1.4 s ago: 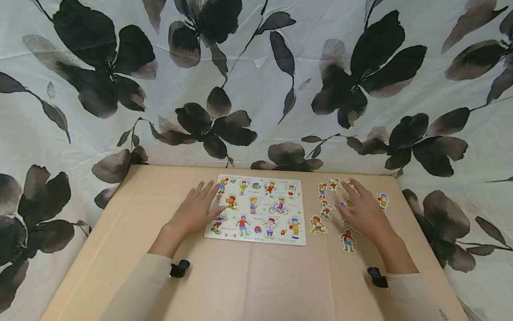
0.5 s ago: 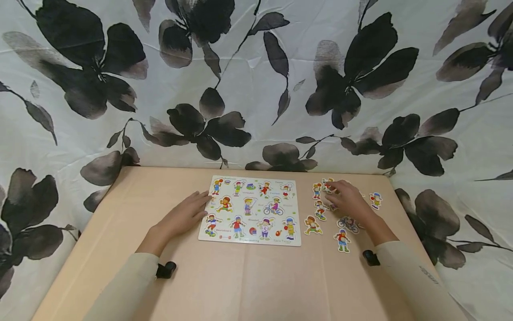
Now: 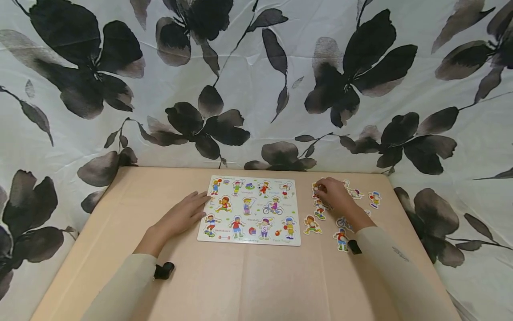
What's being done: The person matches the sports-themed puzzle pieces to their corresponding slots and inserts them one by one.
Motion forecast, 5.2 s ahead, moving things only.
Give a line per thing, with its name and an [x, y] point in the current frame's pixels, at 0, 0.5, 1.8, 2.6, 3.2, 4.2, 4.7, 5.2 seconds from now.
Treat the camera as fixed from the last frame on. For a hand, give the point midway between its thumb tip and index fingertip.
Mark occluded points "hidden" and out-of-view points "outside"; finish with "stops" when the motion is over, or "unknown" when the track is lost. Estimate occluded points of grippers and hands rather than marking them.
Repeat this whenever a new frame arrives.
basketball player puzzle piece: [316, 190] [313, 188] [235, 190] [215, 187] stops
right hand: [315, 190] [314, 187] [233, 186] [214, 186] [212, 187] [256, 185] [298, 188] [347, 193]

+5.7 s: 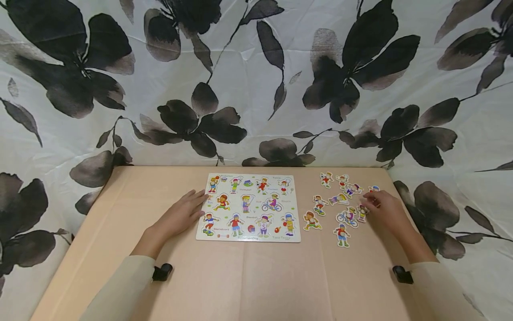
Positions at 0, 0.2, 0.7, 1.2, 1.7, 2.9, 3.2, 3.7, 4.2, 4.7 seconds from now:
green-clad racket player puzzle piece: [363, 212] [362, 214] [362, 215] [353, 204] [317, 192] [242, 184] [236, 185] [234, 184] stops
right hand: [363, 201] [361, 209] [361, 214] [355, 204] [316, 191] [237, 183] [234, 184] [230, 185] [238, 177] [263, 173]

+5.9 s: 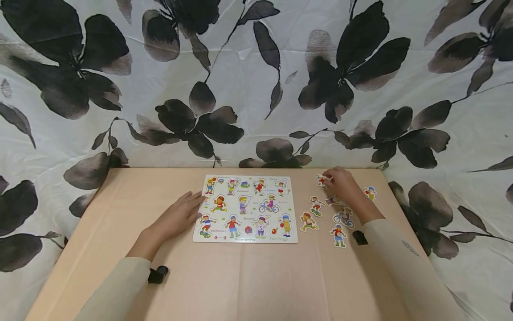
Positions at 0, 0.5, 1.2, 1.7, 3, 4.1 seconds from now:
red-shirted soccer player puzzle piece: [322, 181] [322, 179] [321, 179] [308, 183] [259, 188] [259, 187]
right hand: [324, 179] [324, 178] [323, 177] [311, 180] [261, 184] [263, 184]

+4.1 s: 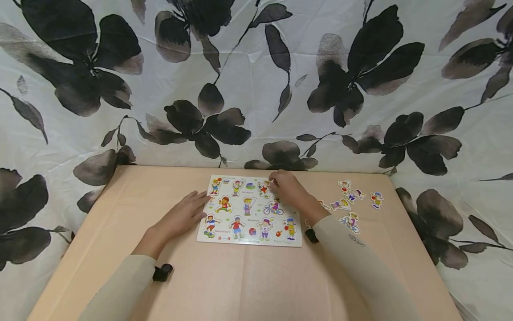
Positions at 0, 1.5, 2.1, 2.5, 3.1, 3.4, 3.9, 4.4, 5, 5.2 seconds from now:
table tennis player puzzle piece: hidden [343, 185] [344, 186] [335, 184] [309, 187] [296, 190] [288, 188] stops
right hand: [268, 184] [343, 184] [344, 185] [336, 183] [308, 187] [295, 188] [284, 189] [283, 190] [299, 187] [306, 191]

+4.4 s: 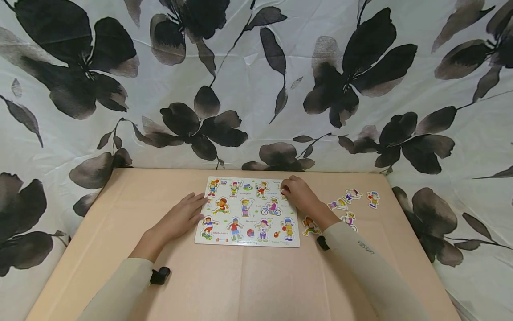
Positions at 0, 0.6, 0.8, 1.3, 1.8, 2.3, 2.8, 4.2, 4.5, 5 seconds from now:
yellow-clad runner puzzle piece: [310, 226] [310, 226] [310, 226] [310, 226] [309, 226] [307, 226] [291, 222] [224, 204] [221, 206] [220, 207]
right hand: [280, 191] [296, 187] [303, 191] [310, 215] [309, 228] [308, 228] [293, 221] [224, 203] [218, 206] [217, 206]

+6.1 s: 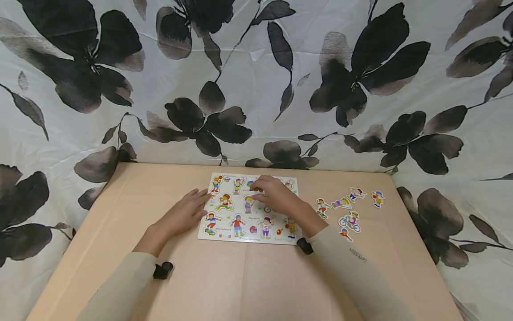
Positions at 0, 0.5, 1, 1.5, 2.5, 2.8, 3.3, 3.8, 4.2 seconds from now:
purple-clad blond athlete puzzle piece: [342, 202] [342, 202] [341, 204] [340, 205] [320, 199] [300, 199] [269, 202] [250, 203] [248, 204]
right hand: [249, 196] [286, 196] [329, 201] [338, 206] [320, 198] [299, 198] [267, 199] [246, 203] [244, 203]

